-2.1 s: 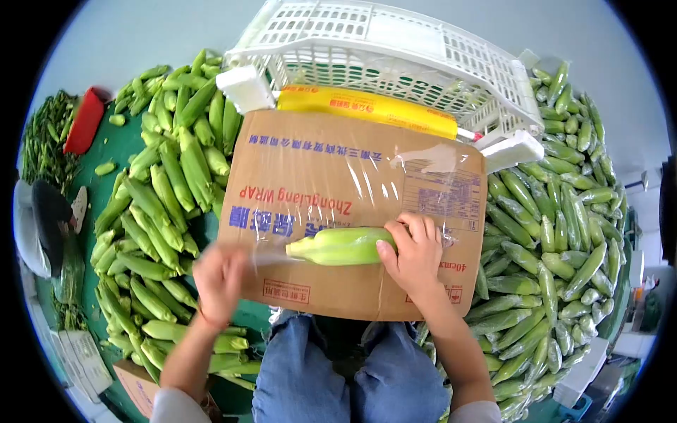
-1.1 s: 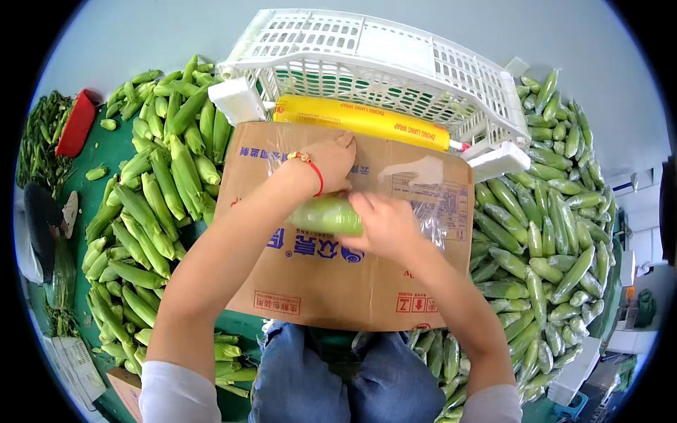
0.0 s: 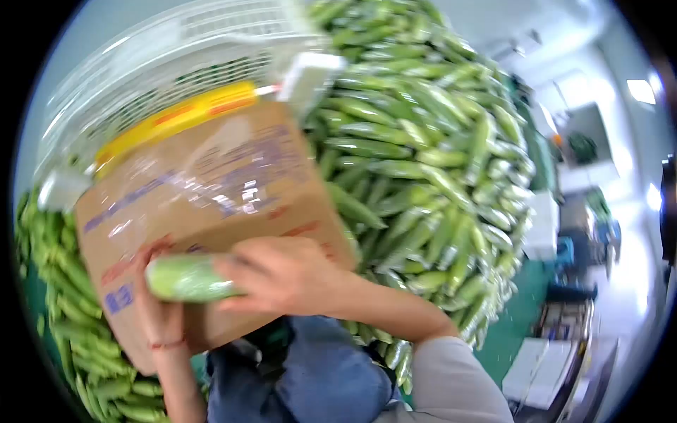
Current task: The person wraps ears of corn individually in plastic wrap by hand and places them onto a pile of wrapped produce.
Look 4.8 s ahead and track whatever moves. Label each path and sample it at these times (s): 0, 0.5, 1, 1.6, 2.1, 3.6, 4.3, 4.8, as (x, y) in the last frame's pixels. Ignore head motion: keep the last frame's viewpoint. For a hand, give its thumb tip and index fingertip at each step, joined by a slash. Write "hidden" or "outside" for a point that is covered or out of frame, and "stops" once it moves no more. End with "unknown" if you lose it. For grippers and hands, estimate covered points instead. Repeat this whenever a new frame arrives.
ear of corn in green husk: (201, 278) (375, 232) hidden hidden hidden hidden hidden hidden
ear of corn in green husk: hidden hidden hidden hidden hidden (195, 266) (153, 234) (251, 283)
left hand: (146, 258)/(156, 243) (307, 295)/(305, 246) (160, 294)/(135, 263) (152, 362)/(147, 359) (115, 358)/(109, 364) (181, 243)/(175, 243) (154, 200)/(150, 157) (166, 238)/(150, 197)
right hand: (237, 291)/(224, 251) (382, 230)/(365, 204) (442, 198)/(439, 185) (319, 251)/(319, 251) (309, 287)/(308, 285) (208, 241)/(216, 236) (172, 252)/(158, 214) (263, 306)/(261, 298)

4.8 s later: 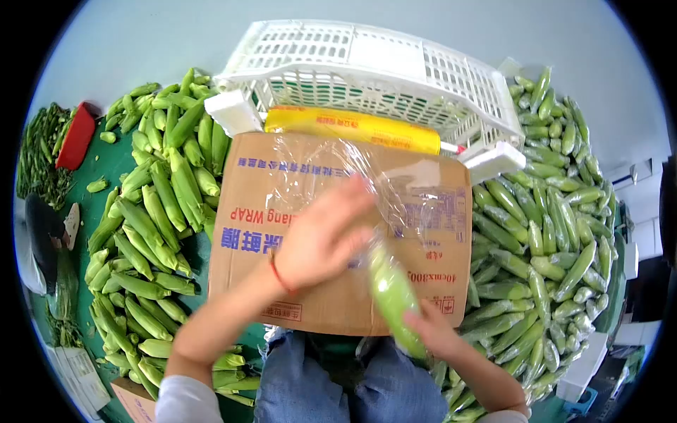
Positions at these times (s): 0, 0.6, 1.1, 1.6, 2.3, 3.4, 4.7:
ear of corn in green husk: (394, 296) (358, 262) (522, 292) (556, 353) hidden hidden hidden
ear of corn in green husk: hidden hidden hidden hidden hidden (167, 303) (351, 287)
left hand: (365, 226)/(370, 188) (287, 218)/(299, 224) (402, 314)/(383, 266) (339, 298)/(352, 269) (274, 184)/(274, 179) (164, 322)/(175, 307) (335, 290)/(335, 264)
right hand: (399, 319)/(388, 311) (382, 293)/(400, 256) (496, 266)/(488, 239) (567, 356)/(563, 356) (425, 217)/(425, 213) (422, 317)/(422, 319) (364, 261)/(375, 263)

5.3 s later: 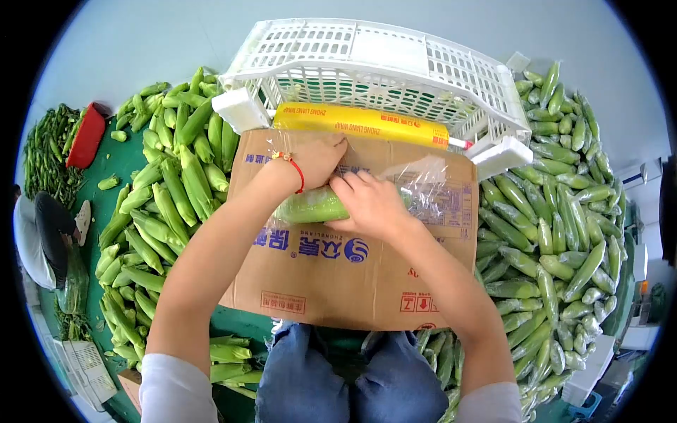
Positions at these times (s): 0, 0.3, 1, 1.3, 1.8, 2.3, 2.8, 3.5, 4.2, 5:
ear of corn in green husk: (323, 206) (338, 324) (356, 265) (399, 284) (501, 315) hidden hidden hidden hidden hidden
ear of corn in green husk: (159, 213) (159, 213) (159, 213) (159, 213) (159, 213) (159, 213) (159, 213) (163, 206) (372, 284) (338, 294)
left hand: (331, 176)/(342, 142) (336, 184)/(343, 147) (322, 207)/(324, 203) (319, 259)/(346, 278) (434, 322)/(453, 289) (291, 249)/(290, 208) (249, 228)/(250, 225) (184, 222)/(162, 220) (335, 285)/(358, 260) (344, 317)/(337, 267)
right hand: (334, 231)/(339, 192) (362, 336)/(368, 299) (375, 301)/(369, 276) (470, 253)/(451, 227) (503, 322)/(491, 305) (485, 300)/(503, 282) (449, 258)/(452, 259) (424, 316)/(428, 313) (417, 295)/(424, 280) (362, 273)/(374, 277)

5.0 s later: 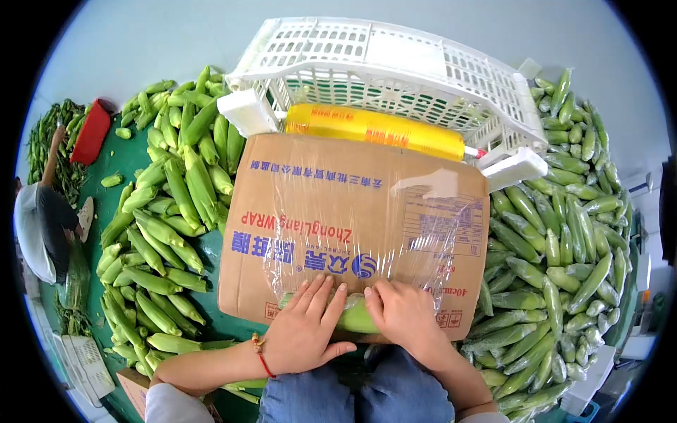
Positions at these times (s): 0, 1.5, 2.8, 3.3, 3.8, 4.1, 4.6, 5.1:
ear of corn in green husk: (349, 313) (371, 290) hidden hidden hidden hidden hidden hidden
ear of corn in green husk: (146, 281) (146, 281) (146, 281) (146, 281) (152, 276) (229, 250) (362, 282) (350, 266)
left hand: (351, 332)/(346, 281) (304, 239)/(317, 239) (301, 191)/(304, 181) (238, 330)/(234, 324) (159, 272)/(164, 277) (212, 285)/(193, 256) (336, 309)/(340, 274) (320, 261)/(320, 240)
right hand: (372, 288)/(384, 291) (428, 314)/(433, 281) (439, 225)/(441, 213) (441, 325)/(441, 322) (446, 323)/(447, 322) (443, 333)/(444, 332) (390, 285)/(407, 258) (388, 256)/(401, 244)

